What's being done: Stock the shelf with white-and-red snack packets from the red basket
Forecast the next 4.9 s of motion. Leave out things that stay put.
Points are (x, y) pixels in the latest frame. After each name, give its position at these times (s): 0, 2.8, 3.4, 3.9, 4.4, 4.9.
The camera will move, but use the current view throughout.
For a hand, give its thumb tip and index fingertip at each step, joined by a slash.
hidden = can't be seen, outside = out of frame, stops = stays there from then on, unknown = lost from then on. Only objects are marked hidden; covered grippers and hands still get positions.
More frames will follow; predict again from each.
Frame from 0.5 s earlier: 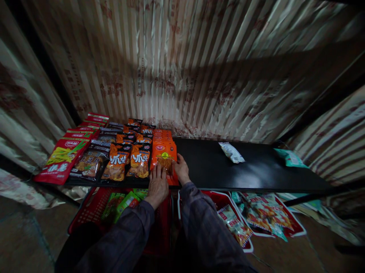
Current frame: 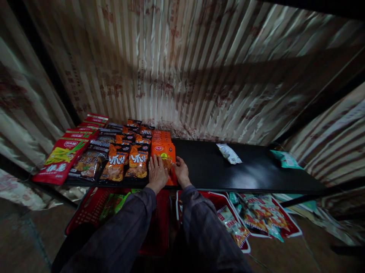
orange snack packet with clear window: hidden hidden (141, 234) (146, 252) (145, 266) (141, 259)
right hand: (173, 163)/(177, 157) (148, 226)/(147, 218) (157, 212)/(156, 207) (169, 215)/(171, 210) (170, 212)/(170, 208) (164, 243)/(161, 231)

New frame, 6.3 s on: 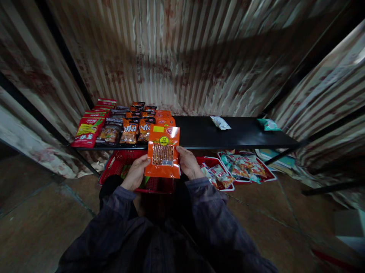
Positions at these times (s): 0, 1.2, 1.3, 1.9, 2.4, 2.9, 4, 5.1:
orange snack packet with clear window: (163, 152) (162, 150) (162, 150) (159, 150) (164, 155) (162, 160) (161, 161) (162, 163)
left hand: (154, 160)/(156, 157) (153, 158)/(154, 154) (153, 158)/(154, 154) (153, 158)/(154, 155) (163, 166)/(165, 160) (155, 152)/(155, 150) (153, 154)/(153, 152) (154, 155)/(153, 152)
right hand: (175, 148)/(175, 148) (172, 161)/(173, 151) (171, 161)/(173, 151) (189, 154)/(195, 140) (174, 154)/(167, 156) (173, 161)/(170, 158) (174, 159)/(171, 156) (174, 157)/(173, 156)

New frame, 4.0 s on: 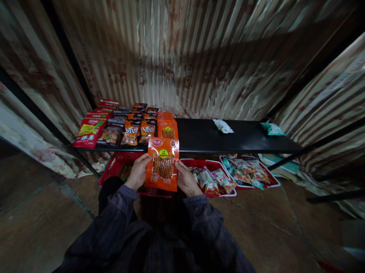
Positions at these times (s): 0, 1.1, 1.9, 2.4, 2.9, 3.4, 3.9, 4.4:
orange snack packet with clear window: (163, 165) (163, 167) (166, 160) (162, 153) (161, 151) (164, 155) (164, 166) (167, 175)
left hand: (154, 158)/(154, 155) (155, 159)/(154, 155) (155, 165)/(157, 161) (155, 166)/(156, 160) (156, 166)/(156, 160) (158, 168)/(157, 162) (157, 163)/(155, 163) (160, 172)/(158, 172)
right hand: (175, 163)/(173, 160) (175, 161)/(175, 160) (176, 155)/(177, 153) (173, 159)/(172, 154) (171, 169)/(171, 159) (173, 171)/(173, 162) (176, 180)/(173, 172) (178, 181)/(174, 180)

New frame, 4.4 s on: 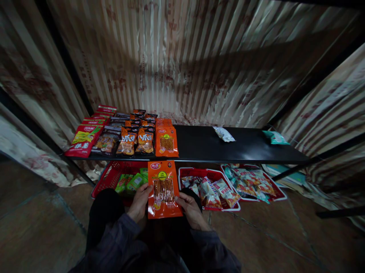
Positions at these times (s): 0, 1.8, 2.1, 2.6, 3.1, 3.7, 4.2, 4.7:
orange snack packet with clear window: (163, 189) (168, 143) stops
left hand: (156, 185)/(154, 185) (165, 153)/(164, 144) (171, 151)/(170, 144) (171, 152)/(171, 144) (170, 148)/(163, 138) stops

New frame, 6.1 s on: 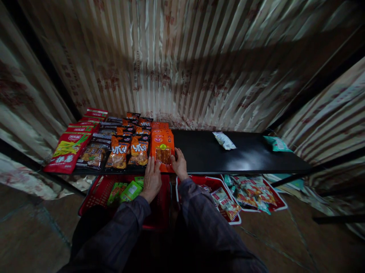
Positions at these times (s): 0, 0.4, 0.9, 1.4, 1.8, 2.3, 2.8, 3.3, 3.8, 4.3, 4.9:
left hand: (157, 172)/(159, 161) (163, 166)/(161, 157) (163, 164)/(160, 153) (164, 162)/(160, 152) (163, 161)/(159, 150) (163, 161)/(160, 150) (163, 160)/(161, 151) (162, 167)/(161, 158) (162, 161)/(159, 151) (161, 152)/(155, 144) (161, 150)/(155, 142)
right hand: (173, 156)/(174, 148) (168, 158)/(169, 149) (168, 155)/(174, 146) (169, 155)/(174, 146) (169, 154)/(172, 145) (169, 153)/(172, 145) (168, 153)/(170, 145) (170, 157)/(170, 148) (170, 154)/(172, 146) (170, 150)/(173, 144) (171, 144)/(174, 140)

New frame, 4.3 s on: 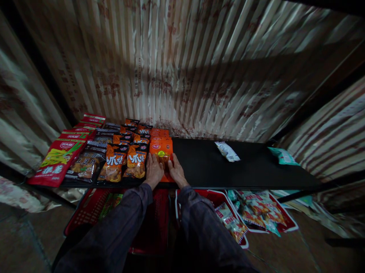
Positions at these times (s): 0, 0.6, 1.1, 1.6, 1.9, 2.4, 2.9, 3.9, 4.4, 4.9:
left hand: (159, 164)/(153, 154) (160, 161)/(153, 151) (161, 162)/(155, 152) (161, 171)/(158, 159) (159, 179)/(159, 166) (153, 229)/(157, 221) (150, 243)/(152, 237) (151, 240)/(153, 229) (151, 231)/(154, 224) (136, 198)/(140, 188)
right hand: (170, 161)/(173, 154) (171, 155)/(173, 150) (172, 154)/(174, 150) (172, 160)/(174, 155) (168, 172)/(166, 165) (156, 225)/(151, 215) (152, 240)/(146, 232) (152, 233)/(145, 224) (152, 226)/(146, 218) (145, 200)/(143, 187)

